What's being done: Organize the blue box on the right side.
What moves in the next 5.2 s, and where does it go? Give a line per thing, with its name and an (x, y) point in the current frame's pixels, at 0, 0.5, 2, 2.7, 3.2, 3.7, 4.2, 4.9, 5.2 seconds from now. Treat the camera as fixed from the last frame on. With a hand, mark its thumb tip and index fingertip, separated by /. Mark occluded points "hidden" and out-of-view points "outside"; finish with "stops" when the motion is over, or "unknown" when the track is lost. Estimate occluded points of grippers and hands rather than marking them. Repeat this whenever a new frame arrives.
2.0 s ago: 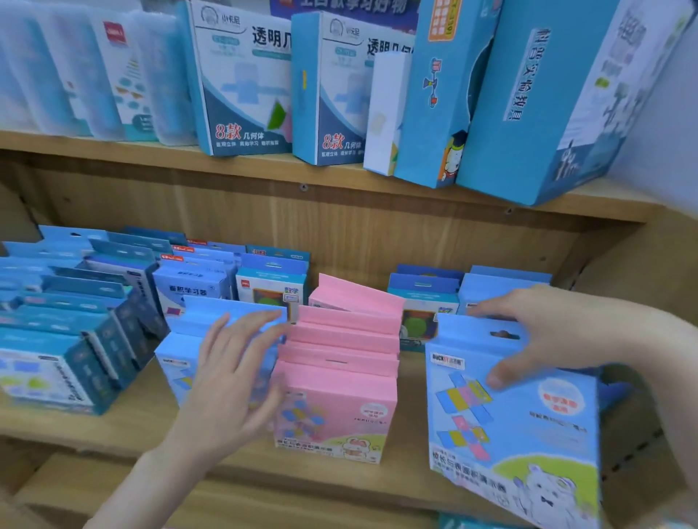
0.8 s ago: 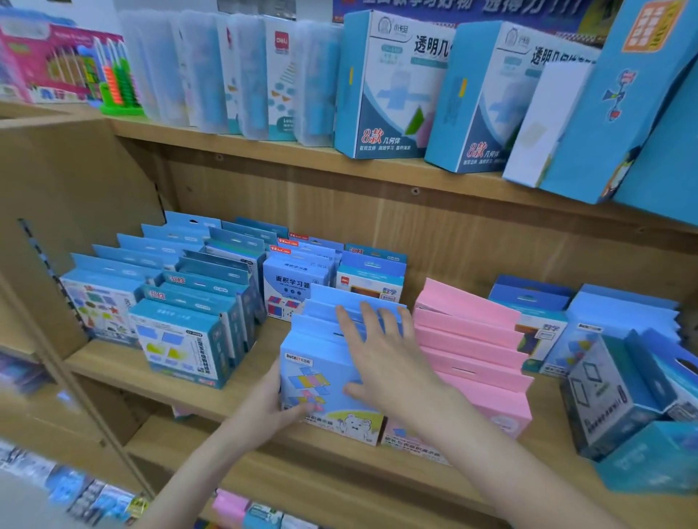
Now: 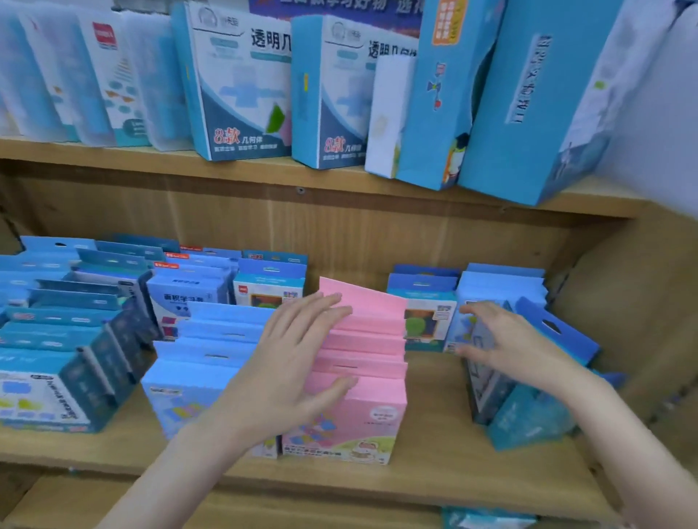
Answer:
teal window box with green disc: (423, 314) (423, 314) (447, 384) (439, 397) stops
teal window box with green disc: (425, 272) (425, 272) (425, 272) (425, 272) (419, 302) (431, 329) (465, 334) (426, 325) (426, 325)
teal window box with green disc: (540, 414) (540, 414) (540, 414) (540, 414) (540, 414) (540, 414) (546, 413) (634, 480) (663, 489)
teal box with frame diagrams: (487, 376) (487, 376) (487, 376) (487, 376) (487, 376) (487, 376) (487, 376) (533, 382) (533, 378)
pink box: (365, 300) (357, 302) (336, 301) stops
left hand: (358, 373)/(353, 308) (363, 419)/(387, 318) (340, 446)/(359, 346) (412, 356)/(397, 319) (419, 338)/(420, 334) (390, 377)/(402, 362) (470, 343)/(470, 336) (553, 341)/(544, 337) (523, 328)/(525, 322)
right hand: (449, 348)/(453, 304) (391, 309)/(385, 314) (456, 372)/(450, 336) (444, 349)/(442, 339) (426, 267)/(415, 269) (421, 312)/(419, 317) (591, 400)/(555, 388) (665, 444)/(655, 432) (677, 426)/(661, 413)

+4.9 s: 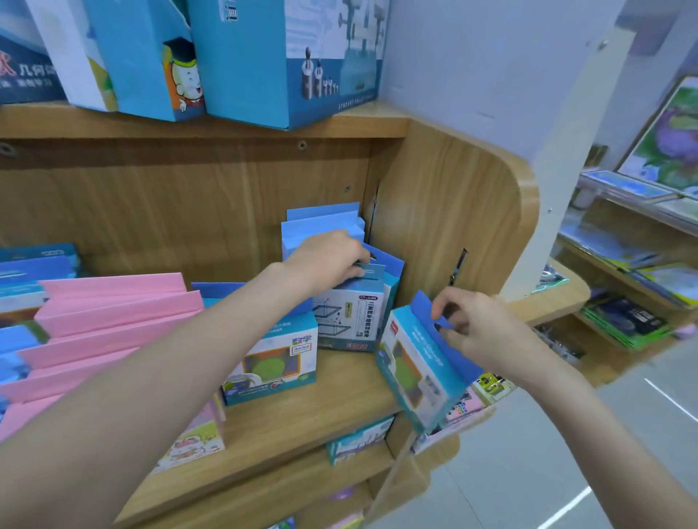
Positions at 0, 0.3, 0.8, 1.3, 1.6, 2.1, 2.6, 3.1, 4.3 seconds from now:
teal window box with green disc: (224, 294) (224, 294) (262, 286) (243, 283) (251, 277) (251, 277) hidden hidden hidden
teal window box with green disc: (423, 365) (439, 365) (402, 358) (237, 307) (262, 300) (262, 300) hidden hidden hidden
teal box with frame diagrams: (351, 311) (350, 307) (347, 301) (347, 301) (346, 306) (386, 277) (162, 349) outside outside
left hand: (364, 267)/(359, 266) (340, 262)/(343, 257) (305, 256)/(309, 257) (220, 273)/(226, 277) (233, 264)/(237, 256) (288, 319)/(292, 267) (96, 311)/(117, 271) outside outside
right hand: (444, 327)/(435, 320) (448, 310)/(438, 303) (400, 312)/(386, 310) (275, 341)/(259, 327) (354, 268)/(350, 248) (396, 220)/(381, 216) (218, 248)/(206, 237) outside outside

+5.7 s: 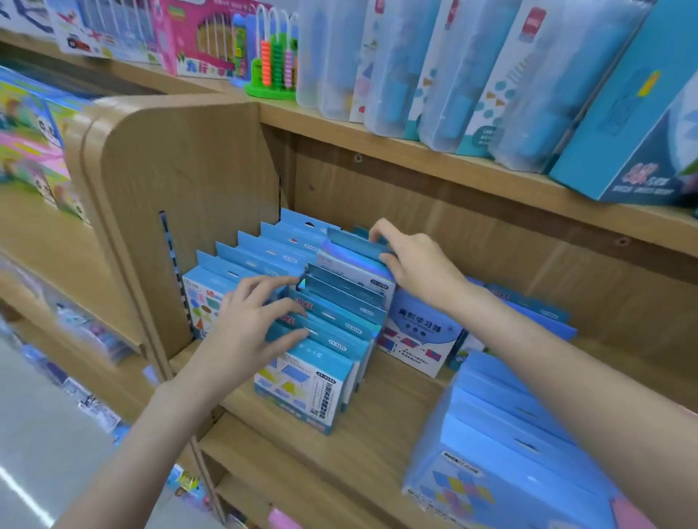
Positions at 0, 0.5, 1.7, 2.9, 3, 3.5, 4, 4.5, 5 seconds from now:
teal box with yellow and blue shapes: (303, 380) (271, 407) (286, 412) (315, 399) (313, 395) (318, 394) (345, 401) (352, 399) (352, 399)
teal box with yellow and blue shapes: (327, 340) (316, 355) (303, 376) (327, 365) (325, 363) (333, 356) (365, 353) (379, 353) (379, 353)
teal box with frame diagrams: (338, 314) (338, 314) (338, 314) (345, 320) (339, 323) (353, 323) (392, 339) (413, 334) hidden
teal box with frame diagrams: hidden hidden (352, 285) (352, 285) (334, 300) (345, 301) (383, 311) (412, 308) hidden
left hand: (313, 332)/(301, 318) (243, 372)/(251, 367) (258, 376)/(258, 372) (290, 361)/(295, 354) (289, 360)/(293, 353) (303, 347)/(309, 331) (333, 349)/(341, 336) (366, 372)/(355, 332) (583, 445)/(579, 403)
right hand: (382, 250)/(376, 239) (336, 330)/(336, 322) (339, 377)/(341, 377) (348, 333)/(348, 310) (346, 334)/(343, 330) (369, 325)/(368, 304) (418, 334)/(423, 332) (554, 398)/(548, 388) outside

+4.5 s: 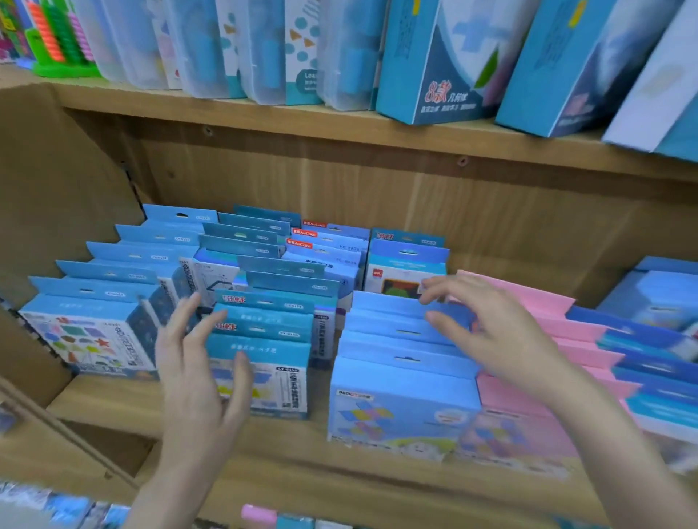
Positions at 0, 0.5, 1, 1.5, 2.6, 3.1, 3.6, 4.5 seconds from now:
pair of light blue boxes: (654, 300) (654, 300) (654, 300) (654, 300) (673, 317) (676, 326) outside outside
left hand: (246, 346)/(229, 310) (434, 343)/(429, 309) (666, 384)/(634, 361) (650, 419)/(607, 373) (641, 415)/(619, 397) (636, 413)/(620, 397) (630, 413)/(612, 394) (536, 377)/(520, 343)
right hand: (420, 312)/(416, 305) outside outside outside (675, 330)/(690, 277) (682, 337)/(692, 283) (677, 341)/(697, 282) outside

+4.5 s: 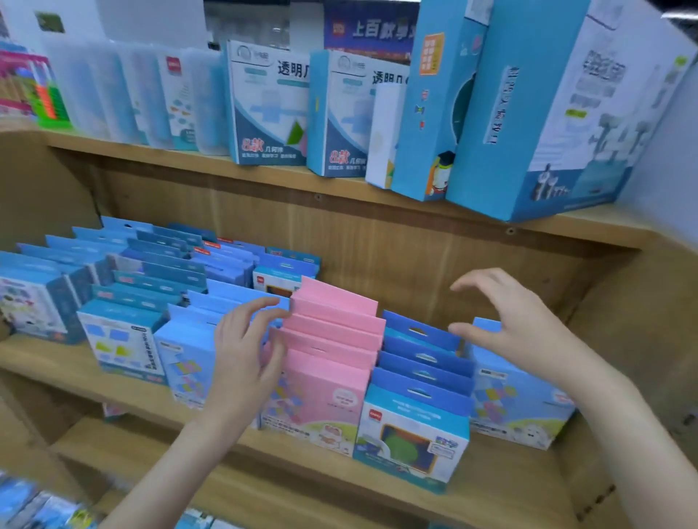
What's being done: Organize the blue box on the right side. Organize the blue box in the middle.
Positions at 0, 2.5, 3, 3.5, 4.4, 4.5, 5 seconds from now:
light blue box with cube-net picture: (196, 360) hidden outside (539, 484) (518, 470) (518, 470) hidden
stack of light blue boxes: (224, 303) hidden (607, 484) (535, 413) (550, 399) (550, 399) hidden
teal window box paired with a teal box: (284, 275) (284, 275) (284, 275) (284, 275) (284, 275) (284, 275) (276, 293)

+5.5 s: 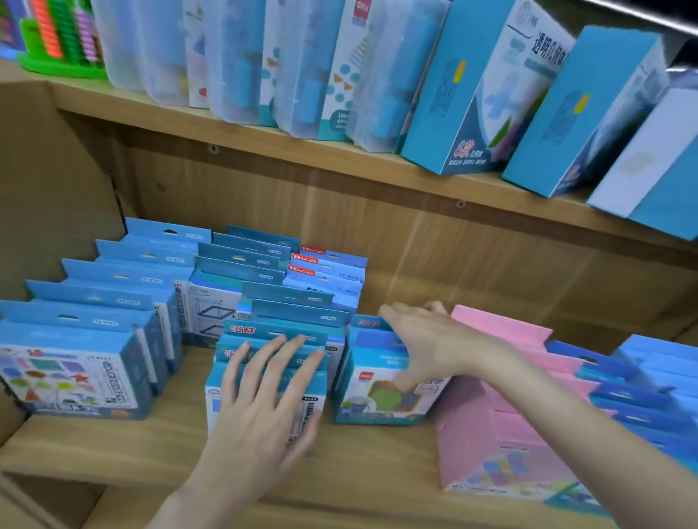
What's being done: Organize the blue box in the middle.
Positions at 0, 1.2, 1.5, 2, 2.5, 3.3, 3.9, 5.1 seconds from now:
teal box with yellow and blue shapes: (265, 401) (265, 401) (269, 425) (267, 440) (273, 433) (270, 438) (279, 445) (225, 428)
teal box with yellow and blue shapes: (273, 344) (273, 344) (276, 381) (271, 405) (276, 395) (267, 396) (268, 399) (233, 355)
teal box with frame diagrams: (294, 322) (294, 322) (294, 322) (294, 349) (279, 364) (274, 360) (274, 359) (239, 330)
teal box with frame diagrams: (286, 297) (286, 297) (286, 297) (286, 297) (282, 316) (285, 339) (289, 344) (243, 319)
teal window box paired with a teal box: (390, 380) (415, 418) stops
left hand: (316, 403)/(312, 350) (262, 371)/(258, 312) (260, 396)/(263, 358) (253, 415)/(256, 379) (256, 402)/(259, 368) (263, 408)/(249, 377) (265, 418)/(248, 382) (218, 358)/(210, 335)
right hand: (392, 386)/(390, 335) (362, 359)/(347, 305) (325, 319)/(319, 302) (327, 300)/(335, 304) (327, 297)/(315, 287) (299, 318)/(319, 334) (272, 306)/(262, 321) (262, 319)/(247, 301)

